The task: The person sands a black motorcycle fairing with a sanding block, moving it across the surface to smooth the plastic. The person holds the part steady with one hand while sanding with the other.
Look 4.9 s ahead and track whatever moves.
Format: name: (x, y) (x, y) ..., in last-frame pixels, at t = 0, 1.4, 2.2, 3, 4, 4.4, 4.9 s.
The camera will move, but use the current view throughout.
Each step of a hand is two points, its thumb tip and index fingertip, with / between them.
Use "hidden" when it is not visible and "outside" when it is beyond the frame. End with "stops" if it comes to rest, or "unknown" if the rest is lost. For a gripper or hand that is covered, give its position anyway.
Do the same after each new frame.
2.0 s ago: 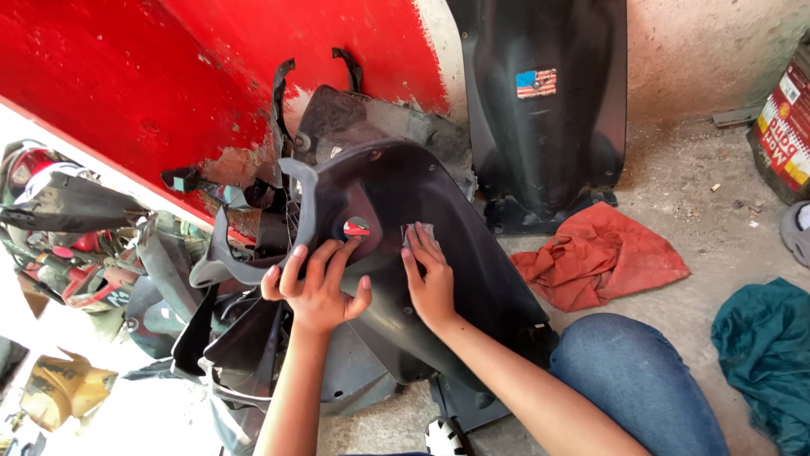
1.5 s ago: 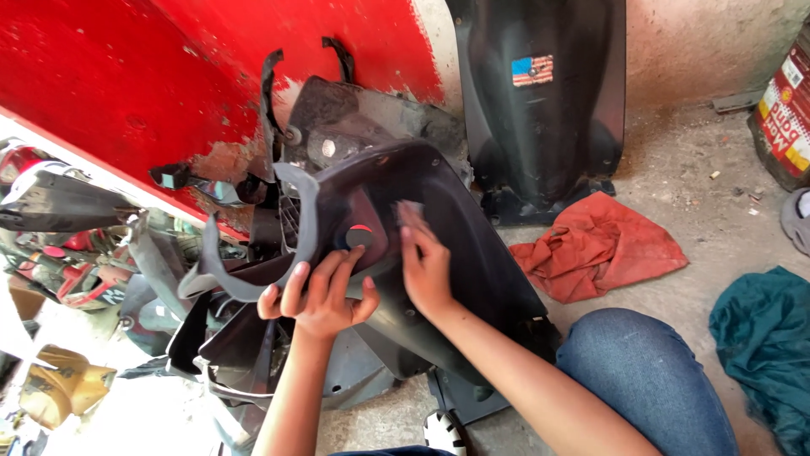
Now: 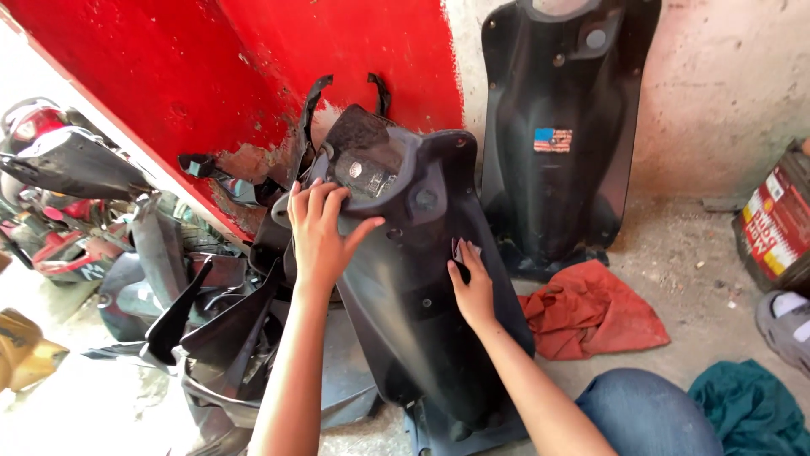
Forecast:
black plastic motorcycle fairing: (425, 299) (400, 273) (405, 278) (408, 275) (419, 277) (404, 280) (400, 273)
small folded sandpaper pad: (463, 250) (459, 287) (484, 290) (488, 279) (466, 214) (459, 224) (437, 216)
left hand: (380, 219)/(345, 191) (362, 283)/(320, 271) (372, 333)/(357, 342) (413, 330)/(365, 314) (445, 380)/(408, 351) (450, 386)/(407, 362) (429, 353)/(395, 350)
right hand: (450, 263)/(462, 239) (452, 295)/(461, 277) (485, 293)/(492, 291) (490, 279)/(494, 278) (469, 223)/(472, 211) (461, 235)/(462, 228) (438, 232)/(437, 213)

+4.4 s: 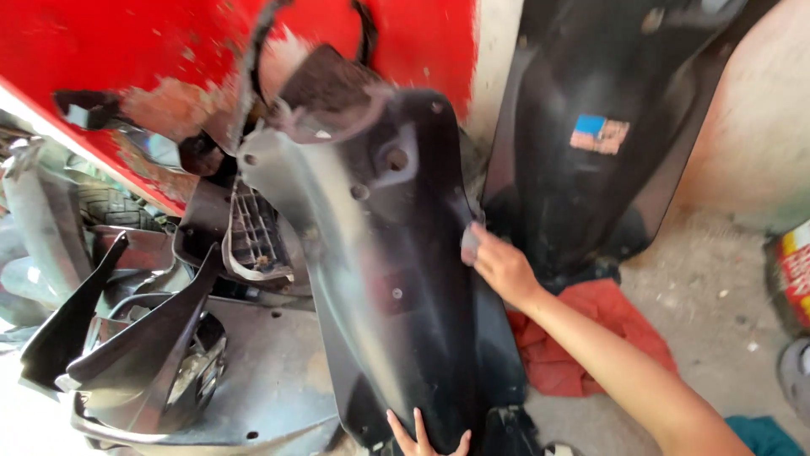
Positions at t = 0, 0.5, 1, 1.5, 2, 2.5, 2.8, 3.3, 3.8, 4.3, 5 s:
black plastic motorcycle fairing: (397, 293) (392, 299) (396, 319) (389, 316) (380, 292) (394, 293) stops
small folded sandpaper pad: (471, 243) (439, 251) (435, 263) (443, 218) (429, 251) (435, 235) (419, 229) (439, 227) (440, 230) (436, 230) (447, 198)
left hand: (466, 432)/(413, 409) (441, 427)/(397, 411) (453, 445)/(408, 425) (451, 448)/(407, 430) (475, 388)/(411, 372) (486, 392)/(417, 377) (485, 397)/(422, 381) (469, 383)/(408, 367) (435, 362)/(398, 304) (442, 321)/(399, 281) (429, 320)/(399, 289)
right hand: (475, 259)/(475, 250) (443, 275)/(440, 248) (441, 278)/(434, 250) (440, 246)/(434, 226) (431, 268)/(427, 237) (440, 253)/(439, 223) (421, 255)/(414, 225) (416, 272)/(434, 218) (419, 276)/(436, 223) (439, 250)/(432, 224) (441, 219)/(440, 196)

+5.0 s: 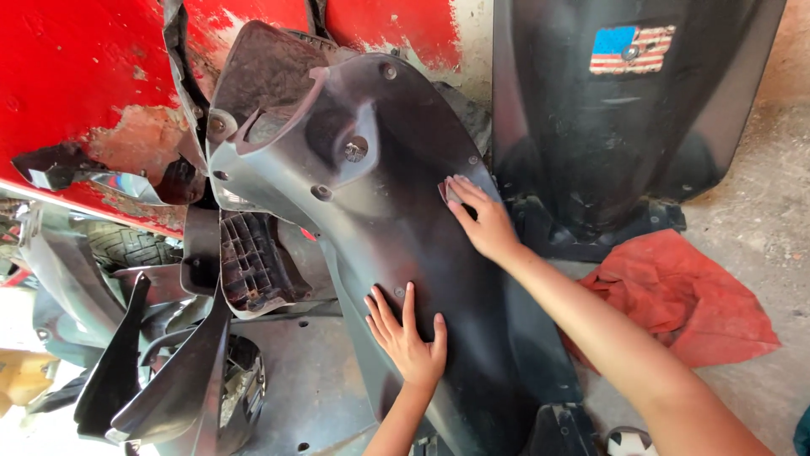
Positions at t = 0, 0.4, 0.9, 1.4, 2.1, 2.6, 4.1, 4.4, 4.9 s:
black plastic motorcycle fairing: (399, 290) (398, 282) (397, 283) (397, 284) (393, 285) (397, 270) (409, 281) stops
small folded sandpaper pad: (451, 190) (447, 181) (409, 205) (443, 182) (448, 184) (439, 184) (443, 231) (465, 216) (467, 219)
right hand: (447, 212)/(444, 189) (441, 205)/(442, 178) (414, 220)/(416, 194) (434, 196)/(442, 178) (438, 199)/(439, 181) (433, 205)/(442, 174) (450, 243)/(449, 213) (469, 233)/(470, 204) (464, 239)/(466, 210)

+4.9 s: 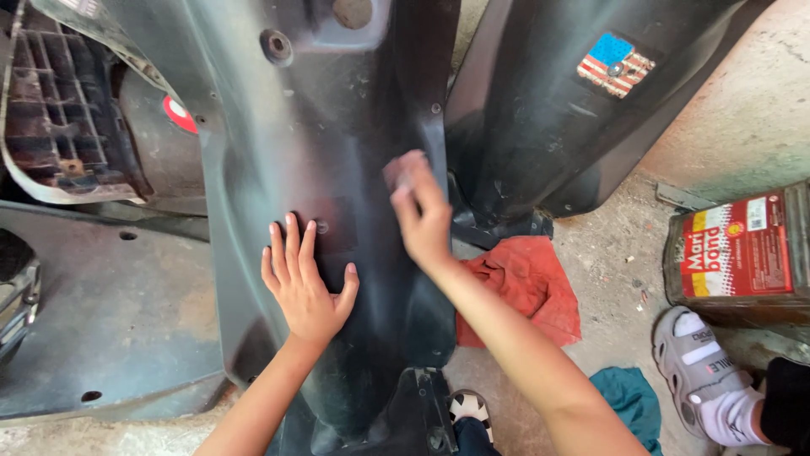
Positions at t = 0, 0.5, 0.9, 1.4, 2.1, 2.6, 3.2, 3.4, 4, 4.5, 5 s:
small folded sandpaper pad: (402, 171) (404, 154) (407, 155) (370, 199) (390, 166) (372, 182) (411, 157) (362, 212) (415, 174) (389, 209) (382, 225)
right hand: (394, 191)/(404, 161) (399, 173)/(402, 155) (402, 172)/(408, 149) (372, 213)/(377, 191) (385, 186)/(391, 158) (374, 202)/(372, 170) (403, 178)/(409, 157) (365, 232)/(368, 195) (401, 199)/(407, 176) (384, 230)/(397, 196) (378, 246)/(391, 207)

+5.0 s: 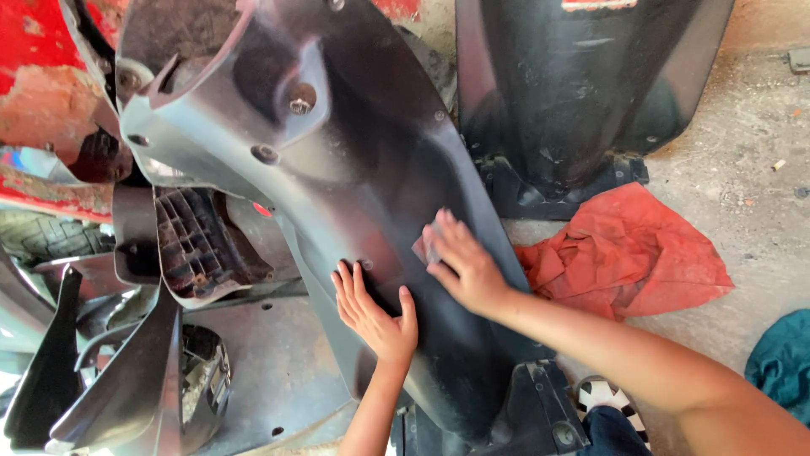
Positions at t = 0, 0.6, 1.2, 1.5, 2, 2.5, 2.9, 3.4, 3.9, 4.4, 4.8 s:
small folded sandpaper pad: (430, 242) (443, 249) (463, 244) (433, 272) (460, 217) (451, 207) (430, 184) (448, 196) (433, 268) (438, 273) (455, 266)
right hand: (434, 261)/(432, 224) (444, 270)/(451, 236) (455, 270)/(457, 235) (436, 291)/(435, 254) (450, 244)/(451, 216) (450, 232)/(447, 198) (422, 218)/(411, 191) (443, 218)/(436, 190) (436, 292)/(424, 267) (438, 294)/(428, 270) (451, 286)/(449, 258)

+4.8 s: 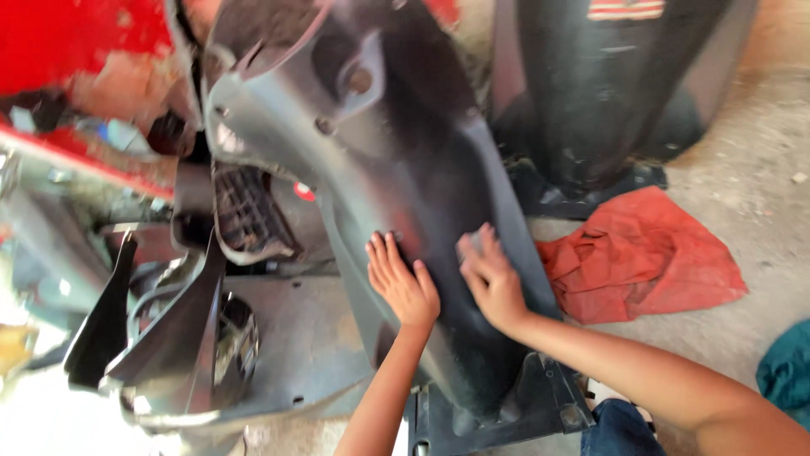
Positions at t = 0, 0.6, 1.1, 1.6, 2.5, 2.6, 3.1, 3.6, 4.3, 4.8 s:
small folded sandpaper pad: (472, 246) (462, 274) (483, 258) (470, 282) (491, 253) (497, 262) (502, 269) (501, 214) (499, 220) (502, 222)
right hand: (467, 265)/(466, 238) (464, 294)/(454, 275) (473, 285)/(470, 260) (470, 306)/(465, 279) (488, 281)/(481, 256) (492, 291)/(483, 269) (501, 289)/(498, 269) (503, 234)/(496, 206) (503, 240)/(493, 212) (505, 239)/(493, 214)

